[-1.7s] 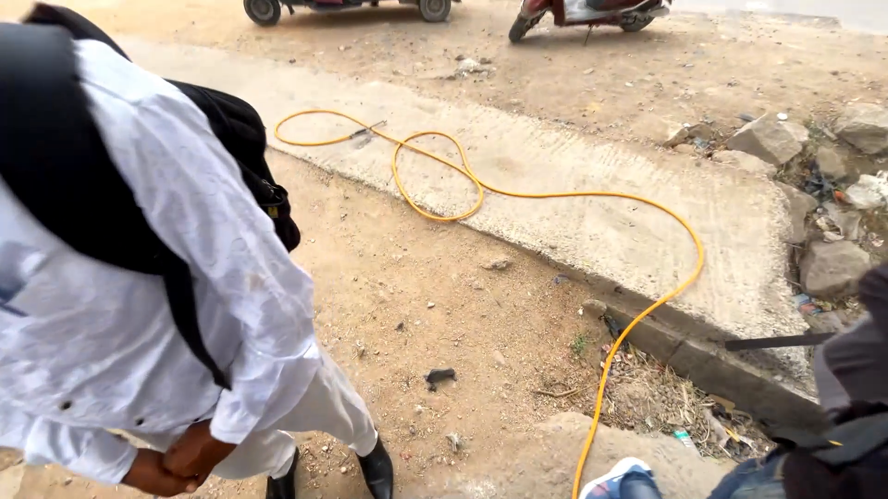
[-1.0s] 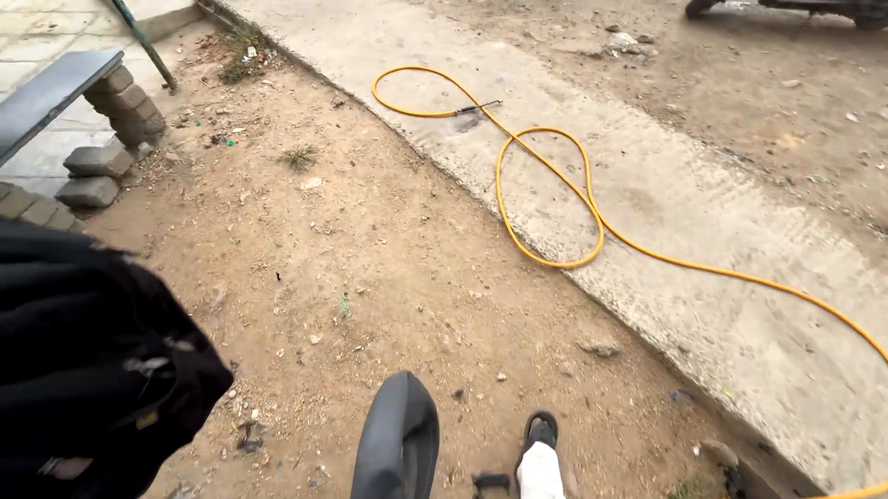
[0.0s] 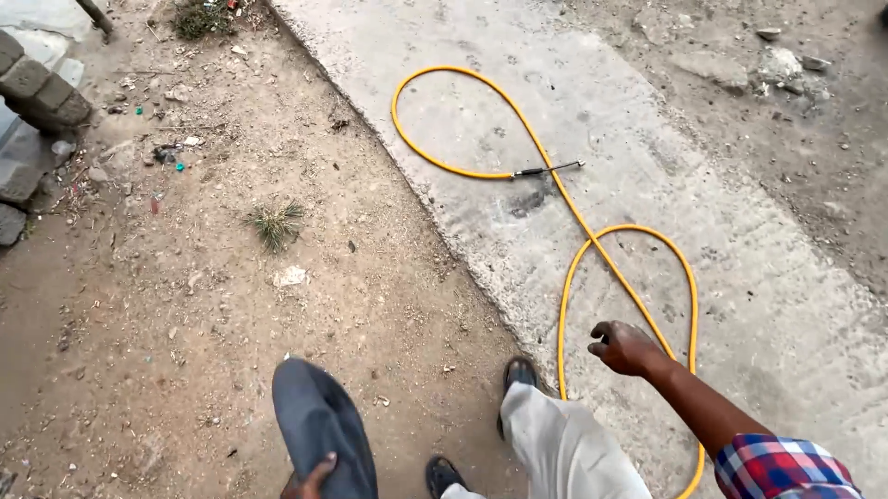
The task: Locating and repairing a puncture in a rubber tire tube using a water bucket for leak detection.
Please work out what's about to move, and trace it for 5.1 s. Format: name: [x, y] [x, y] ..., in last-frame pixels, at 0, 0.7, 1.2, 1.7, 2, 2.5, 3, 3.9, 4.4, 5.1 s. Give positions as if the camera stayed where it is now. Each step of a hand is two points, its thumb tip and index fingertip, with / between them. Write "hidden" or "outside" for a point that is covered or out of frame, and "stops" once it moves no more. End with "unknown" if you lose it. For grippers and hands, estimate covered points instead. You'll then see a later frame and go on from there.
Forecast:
black rubber inner tube: [319, 423] [384, 217] [372, 228] [236, 299] [98, 405] outside hidden hidden hidden hidden
yellow air hose with metal nozzle: [533, 172] [508, 161] [516, 169] [346, 142] [121, 106] outside outside hidden hidden hidden
left hand: [330, 473]/[329, 458] [404, 223]/[404, 237] [354, 232]/[370, 236] [241, 302]/[254, 281] [42, 437]/[73, 394] outside unknown
right hand: [592, 346]/[597, 334] [510, 217]/[504, 200] [531, 200]/[536, 206] unknown

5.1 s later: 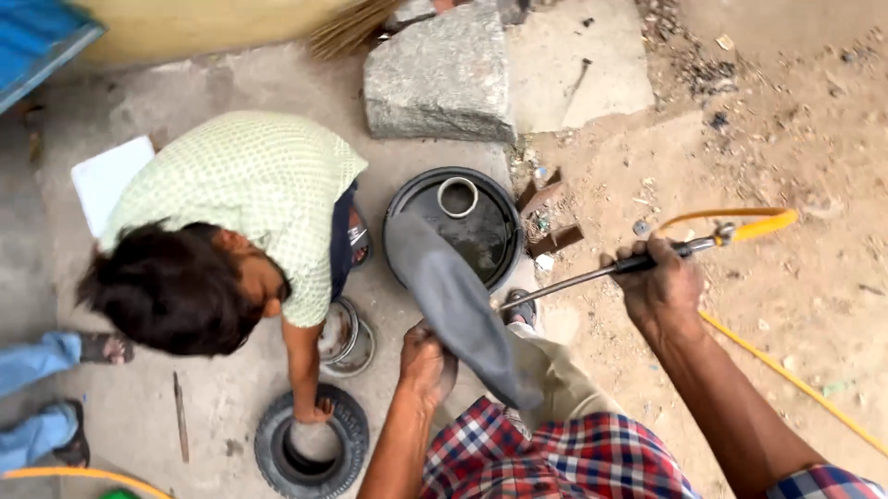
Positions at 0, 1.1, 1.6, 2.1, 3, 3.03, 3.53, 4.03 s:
black rubber inner tube: [455, 308] [392, 247] [405, 239] [369, 226] [392, 206] [390, 203] [401, 206] [400, 204]
yellow air hose with metal nozzle: [641, 261] [536, 233] [533, 214] [535, 219] [552, 226] [552, 224] [548, 204] [548, 201]
left hand: [454, 322]/[459, 310] [388, 249]/[395, 244] [398, 220]/[408, 221] [343, 205]/[382, 204] [388, 245]/[408, 217] [388, 245]/[407, 218] [397, 239]/[416, 221] [397, 232]/[415, 214]
right hand: [650, 238]/[649, 240] [530, 217]/[532, 225] [537, 202]/[535, 209] [536, 207]/[535, 212] [553, 211]/[552, 216] [553, 210]/[553, 215] [548, 192]/[549, 198] [553, 184]/[551, 191]

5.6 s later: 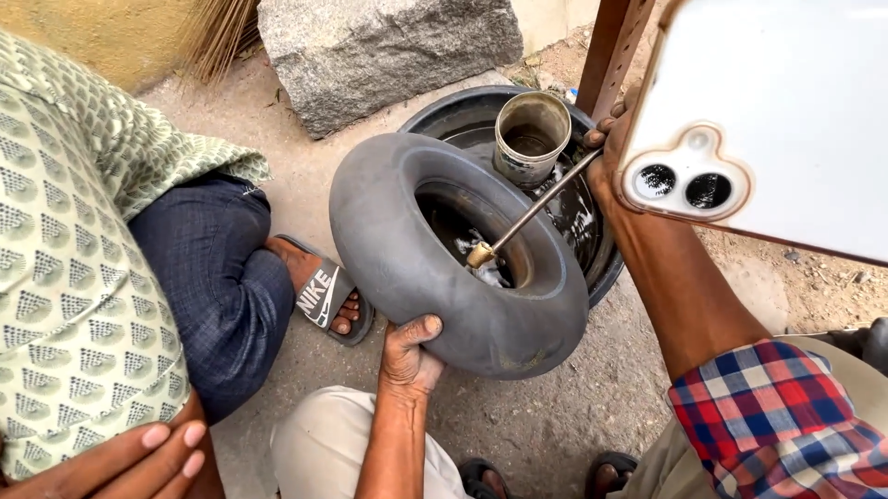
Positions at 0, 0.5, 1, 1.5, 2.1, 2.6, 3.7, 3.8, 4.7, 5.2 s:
black rubber inner tube: [409, 274] [404, 271] [389, 265] [343, 280] [255, 230] [223, 234] [255, 248] [259, 249] [280, 258] [294, 249]
yellow air hose with metal nozzle: [583, 164] [579, 157] [597, 272] [682, 270] [593, 329] stops
small dirty white can: [531, 137] [531, 137] [531, 137] [531, 137] [531, 137] hidden [511, 222] [514, 221] [509, 221] [519, 223]
left hand: [142, 491]/[141, 421] [138, 477]/[153, 417] [139, 479]/[135, 405] [354, 373]/[366, 299] [261, 391]/[281, 308] [275, 325]/[246, 290] [307, 322]/[223, 291] [310, 319]/[221, 292] [321, 310]/[262, 289] [343, 303]/[281, 294]
right hand: [639, 93]/[630, 102] [632, 88]/[631, 96] [611, 150]/[597, 137] [672, 255]/[694, 265] [529, 245]/[539, 187] [515, 229]/[518, 189] [510, 278]/[528, 254] [508, 285]/[526, 259] [504, 289]/[519, 273] [490, 283]/[526, 277]

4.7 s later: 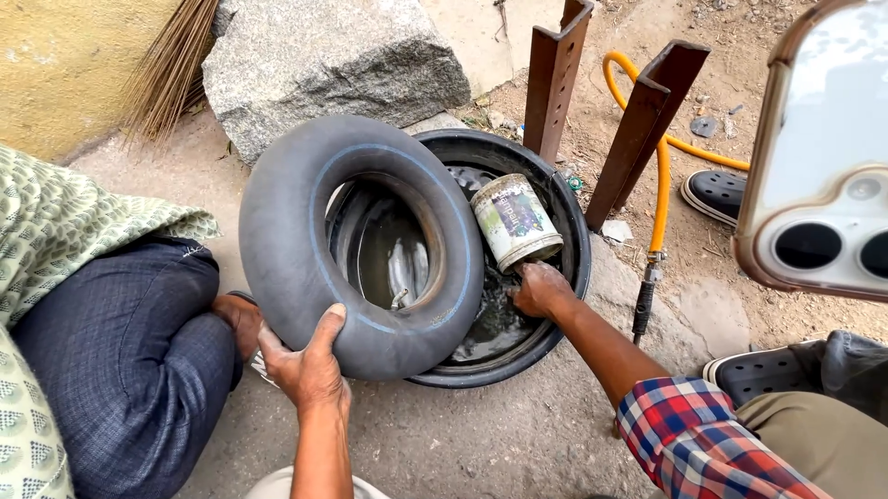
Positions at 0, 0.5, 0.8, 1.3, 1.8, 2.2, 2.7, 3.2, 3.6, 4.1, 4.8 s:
black rubber inner tube: [294, 261] [307, 252] [308, 247] [310, 242] [305, 244] [314, 256] [308, 253] [322, 261] [310, 262] [299, 246] [355, 170]
small dirty white can: [515, 222] [525, 224] [525, 219] [519, 189] [476, 199] [636, 228] [631, 317] [606, 421] stops
left hand: [337, 312]/[275, 294] [358, 305]/[293, 299] [360, 303]/[293, 301] [362, 300]/[292, 295] [358, 308]/[291, 302] [357, 309]/[297, 302] [355, 301]/[297, 294] [361, 310]/[299, 295] [503, 282]/[480, 242] [483, 288]/[471, 244] [510, 284]/[476, 241]
right hand: [509, 291]/[522, 275] [496, 285]/[529, 278] [503, 261]/[521, 256] [534, 229]/[530, 211] [523, 239]/[520, 220] [640, 250]/[641, 242] [624, 338]/[624, 327] [443, 339]/[460, 294] [457, 354]/[460, 305] [531, 294]/[527, 290] [613, 244]/[616, 244]

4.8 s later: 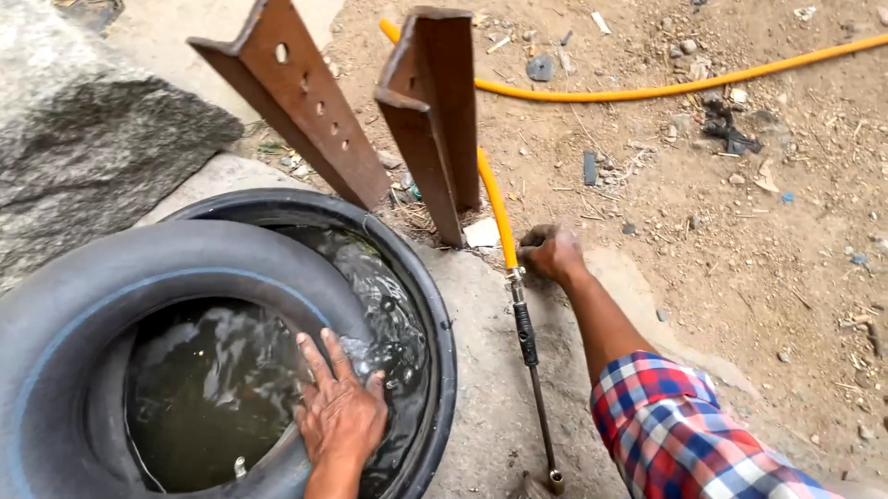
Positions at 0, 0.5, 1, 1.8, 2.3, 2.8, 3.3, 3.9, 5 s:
black rubber inner tube: [76, 340] [55, 430] [94, 409] [41, 393] [227, 355] [238, 358] [229, 361] [229, 370] [237, 372]
tiny wooden stick: hidden hidden hidden [409, 306] [367, 292] [219, 243] [339, 326] [324, 323] [320, 338]
left hand: [379, 377]/[322, 335] [399, 399]/[331, 330] [375, 391]/[316, 307] [349, 394]/[256, 289] [290, 460]/[201, 284] [285, 461]/[209, 270] [277, 466]/[201, 274] [271, 471]/[199, 281] [275, 474]/[214, 287]
right hand: [517, 252]/[521, 250] [513, 249]/[516, 246] [558, 219]/[559, 199] [409, 316]/[410, 312] [409, 282]/[402, 298] [207, 266]/[228, 275] [357, 323]/[357, 297] [341, 321]/[342, 299] [333, 344]/[335, 328]

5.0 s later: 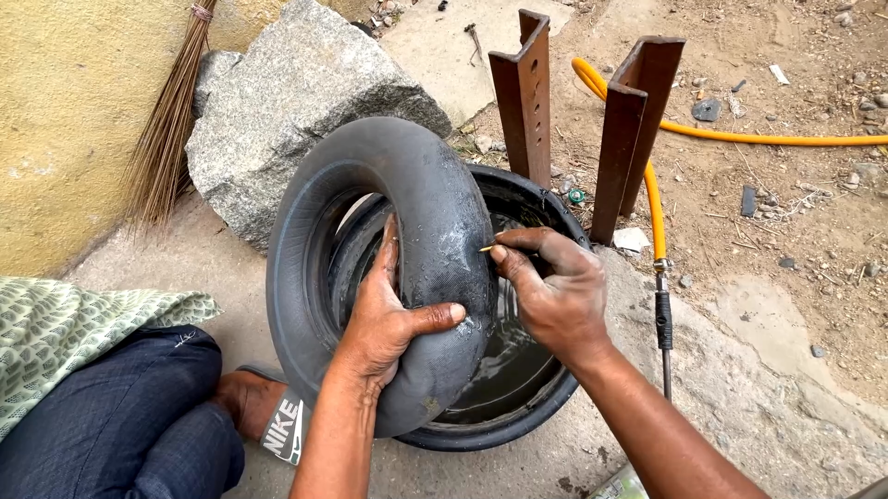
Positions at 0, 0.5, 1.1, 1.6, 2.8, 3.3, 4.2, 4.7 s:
black rubber inner tube: [433, 263] [427, 272] [324, 268] [329, 274] [329, 279] [346, 284] [340, 285] [343, 296]
left hand: [465, 322]/[412, 212] [468, 329]/[405, 221] [446, 353]/[471, 285] [479, 337]/[464, 294] [482, 347]/[468, 319] [426, 340]/[458, 314] [472, 356]/[466, 335] [457, 354]/[467, 320]
right hand: [497, 253]/[497, 245] [495, 261]/[494, 241] [515, 318]/[477, 288] [507, 321]/[480, 294] [516, 291]/[473, 260] [492, 353]/[483, 299] [490, 352]/[492, 310] [505, 324]/[485, 265]

